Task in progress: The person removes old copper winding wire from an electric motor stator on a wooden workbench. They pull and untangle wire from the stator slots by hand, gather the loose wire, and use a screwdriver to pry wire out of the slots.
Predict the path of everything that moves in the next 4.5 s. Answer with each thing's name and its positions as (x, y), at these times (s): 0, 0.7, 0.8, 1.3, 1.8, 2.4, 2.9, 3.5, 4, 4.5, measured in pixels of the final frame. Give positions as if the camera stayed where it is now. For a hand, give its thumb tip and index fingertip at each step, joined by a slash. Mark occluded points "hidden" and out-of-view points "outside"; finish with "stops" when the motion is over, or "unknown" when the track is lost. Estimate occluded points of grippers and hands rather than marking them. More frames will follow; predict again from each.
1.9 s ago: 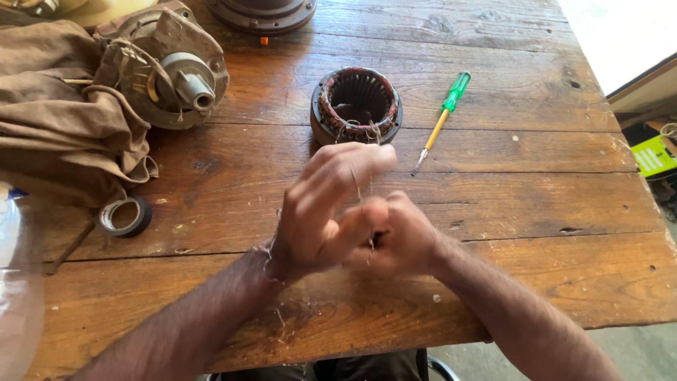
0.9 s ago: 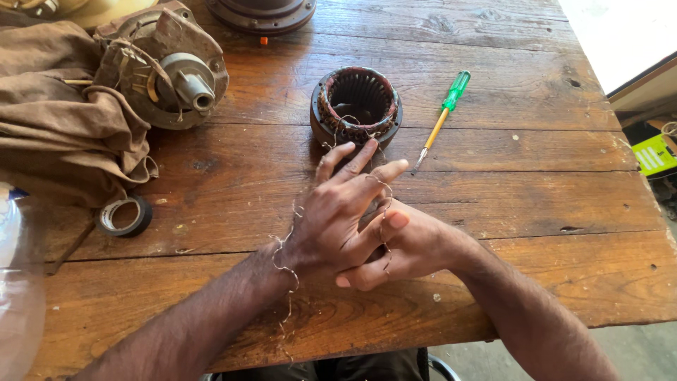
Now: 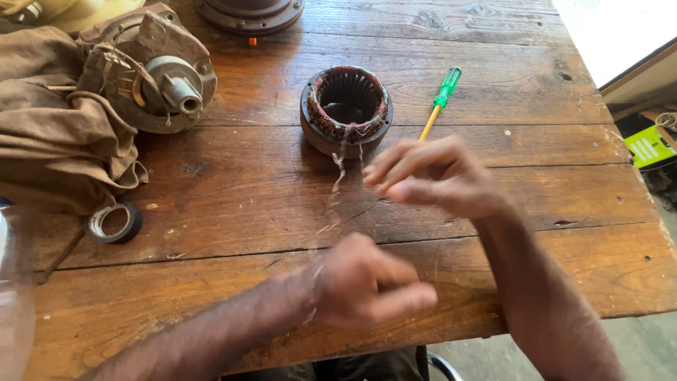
thin crinkled copper wire: (330, 217) (290, 231) (300, 229) (424, 267) (411, 255) (409, 259) (388, 249) (379, 247) (400, 211) (397, 181)
left hand: (431, 299)/(421, 300) (395, 222)/(367, 237) (394, 233)/(374, 247) (386, 378)/(421, 276) outside/(436, 276) outside/(439, 292) (356, 357)/(427, 309) (364, 183)/(363, 163) (362, 274)/(370, 262) (350, 156)/(347, 122)
right hand: (399, 201)/(389, 195) (451, 354)/(423, 333) (427, 271)/(408, 256) (368, 165)/(372, 147) (352, 188)/(381, 154) (375, 160)/(375, 137) (390, 302)/(384, 295) (437, 373)/(438, 374) (429, 238)/(410, 235) (528, 92)/(510, 89)

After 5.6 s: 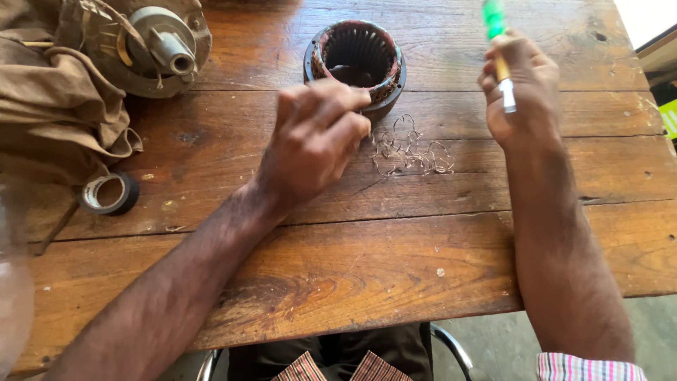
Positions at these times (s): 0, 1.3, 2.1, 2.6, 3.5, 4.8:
screwdriver with green handle and yellow shaft: (500, 58) (482, 84) (466, 40) (496, 74) (497, 92) (499, 64)
left hand: (392, 118)/(379, 117) (363, 134)/(362, 127) (365, 134)/(365, 128) (360, 134)/(360, 127) (352, 126)/(351, 123) (350, 126)/(347, 69)
right hand: (489, 15)/(490, 12) (470, 93)/(503, 60) (488, 20)/outside (412, 79)/(424, 70) (409, 85)/(431, 77) (417, 82)/(421, 74)

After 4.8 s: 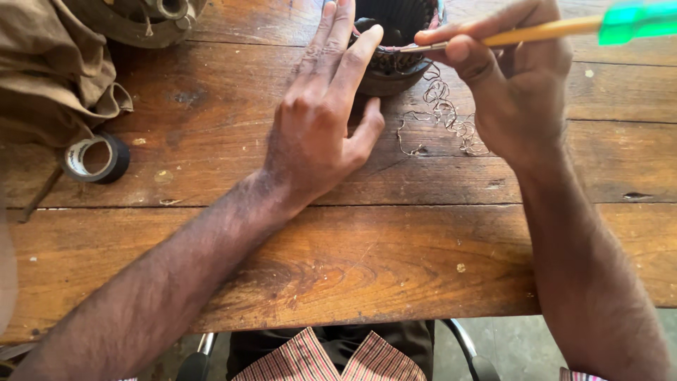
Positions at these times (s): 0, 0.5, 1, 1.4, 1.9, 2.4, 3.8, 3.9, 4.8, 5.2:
screwdriver with green handle and yellow shaft: (577, 26) (567, 27) (479, 8) outside (547, 10) (519, 14) (534, 28) (538, 32) (576, 5) (565, 14)
left hand: (369, 100)/(372, 26) (361, 101)/(371, 30) (376, 94)/(378, 22) (375, 88)/(388, 26) (376, 92)/(396, 54) (421, 68)/(404, 41) (421, 44)/(405, 49) (429, 31)/(416, 35) (382, 64)/(378, 46) (381, 66)/(378, 47)
right hand: (463, 47)/(467, 36) (464, 43)/(475, 34) (443, 7)/(446, 7) outside (514, 13)/outside (495, 31)/outside (497, 29)/outside (498, 30)/outside (482, 28)/(491, 23) (471, 33)/(486, 27)

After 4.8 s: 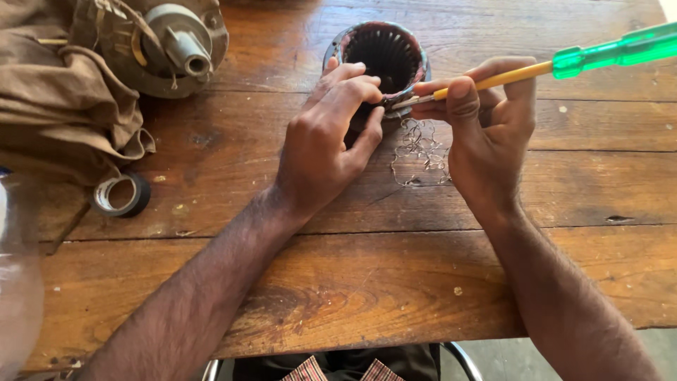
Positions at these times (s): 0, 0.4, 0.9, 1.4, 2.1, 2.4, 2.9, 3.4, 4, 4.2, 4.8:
screwdriver with green handle and yellow shaft: (537, 70) (526, 78) (521, 72) (517, 84) (546, 67) (542, 61) (575, 62) (512, 67) (510, 80) stops
thin crinkled copper wire: (421, 151) (421, 151) (421, 151) (421, 151) (421, 151) (421, 151) (419, 156) (417, 154) (406, 157) (391, 150) (388, 157)
left hand: (378, 111)/(375, 98) (378, 113)/(375, 98) (377, 115)/(372, 100) (377, 110)/(373, 86) (385, 112)/(374, 115) (384, 112)/(370, 107) (380, 95)/(377, 95) (372, 85)/(358, 83) (317, 61)/(376, 58) (311, 57)/(378, 61) (344, 70)/(393, 58)
right hand: (463, 83)/(472, 77) (455, 86)/(467, 80) (463, 79)/(467, 65) (464, 79)/(469, 69) (473, 72)/(479, 57) (478, 64)/(477, 49) (509, 44)/(507, 34) (471, 84)/(502, 48) (434, 74)/(439, 73) (393, 109)/(400, 88) (418, 94)/(408, 96)

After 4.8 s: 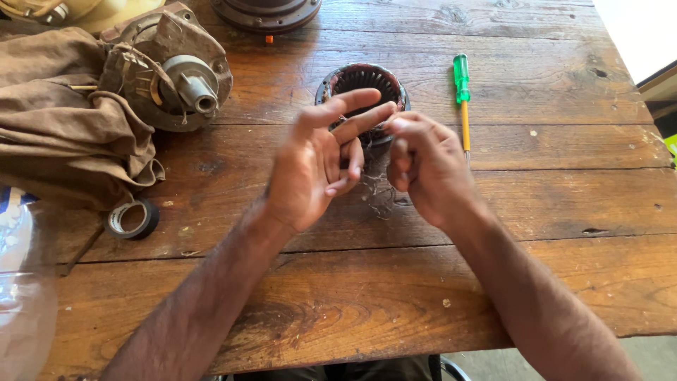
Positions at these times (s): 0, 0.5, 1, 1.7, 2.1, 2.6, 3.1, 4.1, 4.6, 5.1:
thin crinkled copper wire: (378, 180) (365, 159) (374, 161) (402, 145) (345, 164) (388, 214) (359, 163) (360, 142) (358, 129) (375, 120)
left hand: (331, 105)/(374, 93) (328, 128)/(355, 65) (319, 120)/(360, 53) (407, 201)/(416, 158) (329, 120)/(343, 75) (396, 167)/(400, 160) (352, 128)/(350, 165) (284, 78)/(326, 100) (338, 96)/(339, 105) (369, 137)/(383, 142)
right hand: (399, 123)/(390, 125) (379, 161)/(367, 124) (371, 152)/(381, 140) (493, 97)/(456, 60) (357, 185)/(356, 134) (419, 268)/(425, 236) (429, 151)/(433, 147) (373, 148)/(382, 141) (371, 140)/(386, 118) (383, 130)/(387, 119)

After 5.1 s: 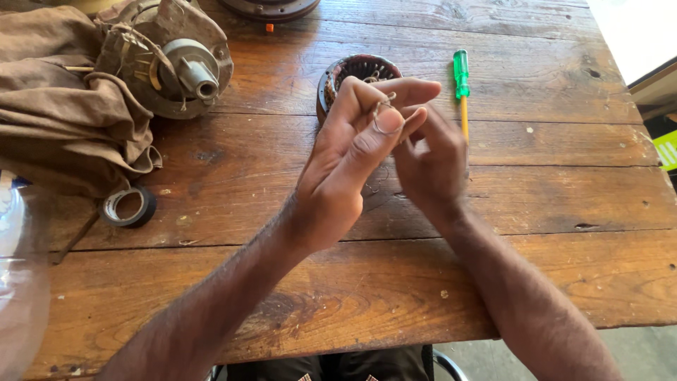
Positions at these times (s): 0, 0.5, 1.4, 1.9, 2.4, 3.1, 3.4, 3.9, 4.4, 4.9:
thin crinkled copper wire: (383, 108) (416, 102) (490, 214) (504, 205) (544, 257) (483, 183) (479, 192) stops
left hand: (382, 122)/(394, 128) (393, 140)/(403, 82) (442, 259)/(449, 243) (437, 244)/(434, 252) outside (392, 128)/(391, 84) (374, 77)/(364, 78) (390, 135)/(387, 119) (386, 105)/(374, 76) (388, 106)/(384, 113)
right hand: (388, 119)/(393, 109) (517, 103)/(496, 113) outside/(676, 79) outside/(663, 107) outside/(665, 121) (548, 84)/(572, 55) (514, 87)/(513, 80) (501, 83)/(500, 78) (500, 82)/(500, 71) (487, 76)/(489, 72)

